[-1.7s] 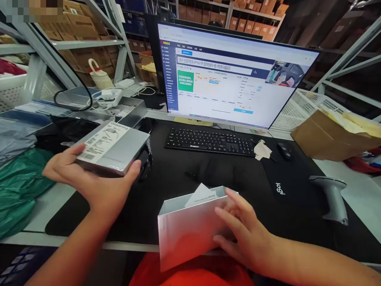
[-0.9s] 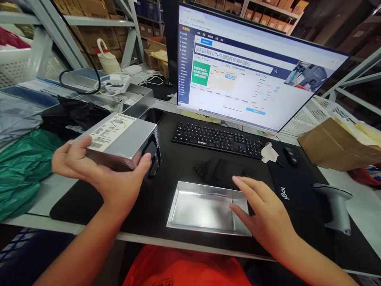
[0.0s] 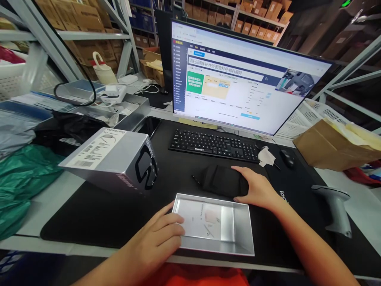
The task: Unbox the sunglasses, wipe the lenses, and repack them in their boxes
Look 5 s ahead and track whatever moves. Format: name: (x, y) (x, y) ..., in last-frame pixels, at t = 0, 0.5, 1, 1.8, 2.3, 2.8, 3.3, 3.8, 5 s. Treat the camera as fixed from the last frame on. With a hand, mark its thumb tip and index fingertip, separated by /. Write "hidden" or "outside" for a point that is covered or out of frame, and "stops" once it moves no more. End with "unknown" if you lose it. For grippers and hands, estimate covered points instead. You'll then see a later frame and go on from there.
open silver box tray: (213, 225) (212, 168) (214, 156) stops
black zippered glasses case: (225, 181) (289, 158) (263, 163) (217, 196) (189, 160) (195, 155) (247, 186) (220, 185) (191, 204)
left hand: (173, 237)/(179, 248) (191, 182)/(191, 185) (223, 204)/(215, 165) (205, 225)/(207, 168) (181, 163)/(192, 158) (194, 154)/(186, 143) (219, 208)/(220, 161) (217, 206)/(203, 173) (197, 217)/(199, 213)
right hand: (238, 194)/(232, 167) (273, 173)/(301, 159) (251, 178)/(279, 159) (233, 181)/(214, 172) (225, 186)/(218, 166) (216, 189)/(226, 205) (283, 171)/(276, 195) (255, 181)/(238, 186) (218, 195)/(213, 169)

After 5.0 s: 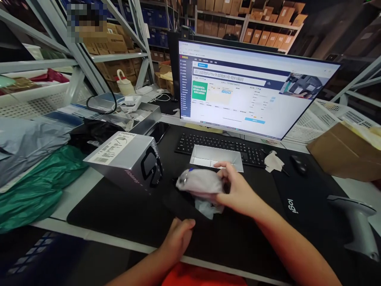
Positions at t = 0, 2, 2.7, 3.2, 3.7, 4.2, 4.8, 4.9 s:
black zippered glasses case: (188, 205) (188, 205) (195, 197) (194, 197) (194, 194) stops
gray drawstring pouch: (201, 183) (253, 210) stops
thin gray wrapping sheet: (208, 208) (223, 182) (212, 179) stops
small clear plastic packet: hidden (189, 190) (192, 197) (194, 194) (231, 155) (223, 156) (221, 155) (219, 156)
flat pale square packet: hidden hidden hidden hidden (186, 190) (188, 198) (200, 197) (198, 199)
left hand: (194, 216)/(197, 213) (166, 250)/(180, 235) (180, 201)/(184, 193) (183, 194)/(184, 198) (180, 195)/(177, 200) (181, 197)/(185, 195) (188, 211)/(195, 197) (190, 213)/(197, 194)
right hand: (216, 196)/(212, 171) (235, 184)/(228, 183) (209, 207)/(203, 209) (210, 207)/(210, 214) (248, 162)/(244, 159) (234, 158)/(231, 155) (222, 166)/(215, 155) (219, 168)/(213, 153)

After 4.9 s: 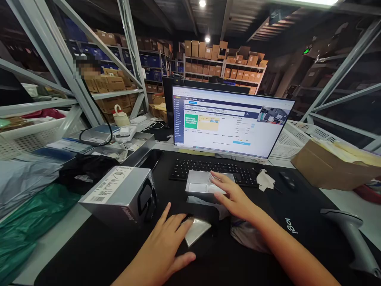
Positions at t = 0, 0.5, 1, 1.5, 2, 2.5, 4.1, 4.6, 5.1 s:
gray drawstring pouch: (249, 236) (249, 236) (249, 236) (249, 236) (266, 212) (188, 208) (166, 214) (186, 201) (200, 192)
small clear plastic packet: (214, 182) (212, 188) (205, 181) (210, 189) (210, 189) hidden hidden hidden hidden
left hand: (190, 250)/(196, 225) (192, 269)/(202, 238) (192, 265)/(199, 243) (196, 249)/(206, 251) (208, 241)/(217, 219) (206, 235)/(184, 185) (197, 227)/(203, 219) (191, 229)/(167, 183) (179, 188)/(184, 189)
right hand: (215, 193)/(208, 179) (216, 189)/(216, 192) (211, 181)/(206, 182) (240, 207)/(234, 197) (261, 212)/(253, 203) (200, 217)/(195, 197) unknown

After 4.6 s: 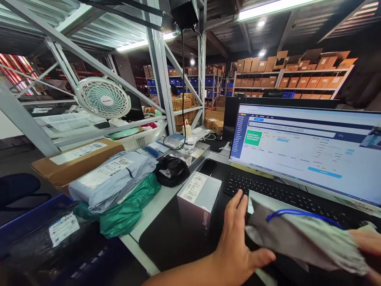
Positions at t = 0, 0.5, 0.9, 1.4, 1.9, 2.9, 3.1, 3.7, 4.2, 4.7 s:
gray drawstring pouch: (278, 231) (289, 226) (299, 223) (283, 229) (290, 224) (291, 234) (289, 239) stops
mirrored sunglasses: hidden hidden hidden hidden (308, 238) (358, 217) (328, 196) (337, 186) (313, 216) (280, 210)
left hand: (276, 266)/(243, 199) (252, 208)/(251, 209) (262, 244)/(266, 239) (267, 253)/(277, 254) (263, 253)/(281, 252) (285, 236)/(270, 195) (309, 208)/(293, 198) (298, 188)/(288, 192) (288, 186)/(288, 187) (277, 191)/(271, 186)

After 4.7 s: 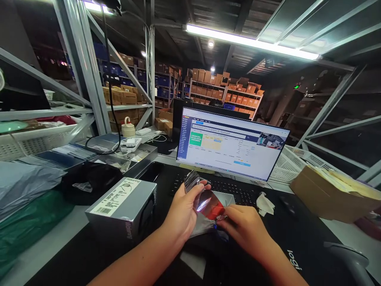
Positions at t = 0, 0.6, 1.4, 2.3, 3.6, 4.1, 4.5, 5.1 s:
mirrored sunglasses: (205, 200) (206, 199) (194, 187) (214, 187) (219, 199) (225, 204) (235, 202) (233, 207)
white cleaning cloth: (265, 204) (265, 204) (263, 196) (245, 207) (237, 215) (226, 230) (237, 216) (242, 218)
left hand: (203, 185)/(200, 181) (202, 184)/(202, 183) (195, 177)/(196, 175) (212, 201)/(211, 179) (206, 208)/(221, 183) (219, 213)/(226, 188) (224, 218)/(236, 196) (222, 219)/(236, 193)
right hand: (218, 219)/(224, 225) (217, 213)/(215, 211) (255, 203)/(256, 201) (252, 196)/(251, 194) (239, 189)/(236, 194) (227, 226)/(231, 227) (238, 219)/(252, 222) (246, 208)/(261, 216)

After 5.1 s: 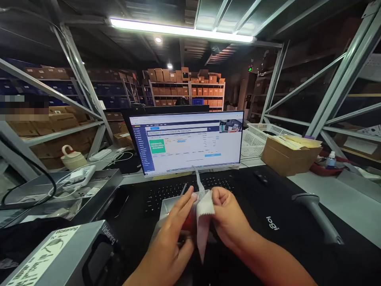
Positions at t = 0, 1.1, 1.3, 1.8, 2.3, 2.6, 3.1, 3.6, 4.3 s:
mirrored sunglasses: (193, 213) (193, 208) (192, 223) (194, 212) (194, 210) (190, 218) (188, 222) (182, 218) (195, 230)
white cleaning cloth: (204, 221) (187, 234) (206, 229) (196, 224) (190, 230) (201, 219) (200, 233) (235, 184) (224, 223)
left hand: (189, 228)/(194, 196) (185, 225)/(188, 199) (181, 233)/(199, 204) (180, 227)/(191, 202) (180, 225)/(188, 202) (177, 225)/(193, 202) (176, 228)/(195, 204) (161, 218)/(172, 198) (172, 225)/(186, 206)
right hand: (202, 210)/(222, 210) (193, 232)/(212, 246) (204, 212)/(225, 214) (197, 228)/(217, 231) (192, 233)/(211, 241) (203, 203)/(221, 207) (200, 208)/(221, 207) (242, 189)/(262, 198) (234, 225)/(242, 233)

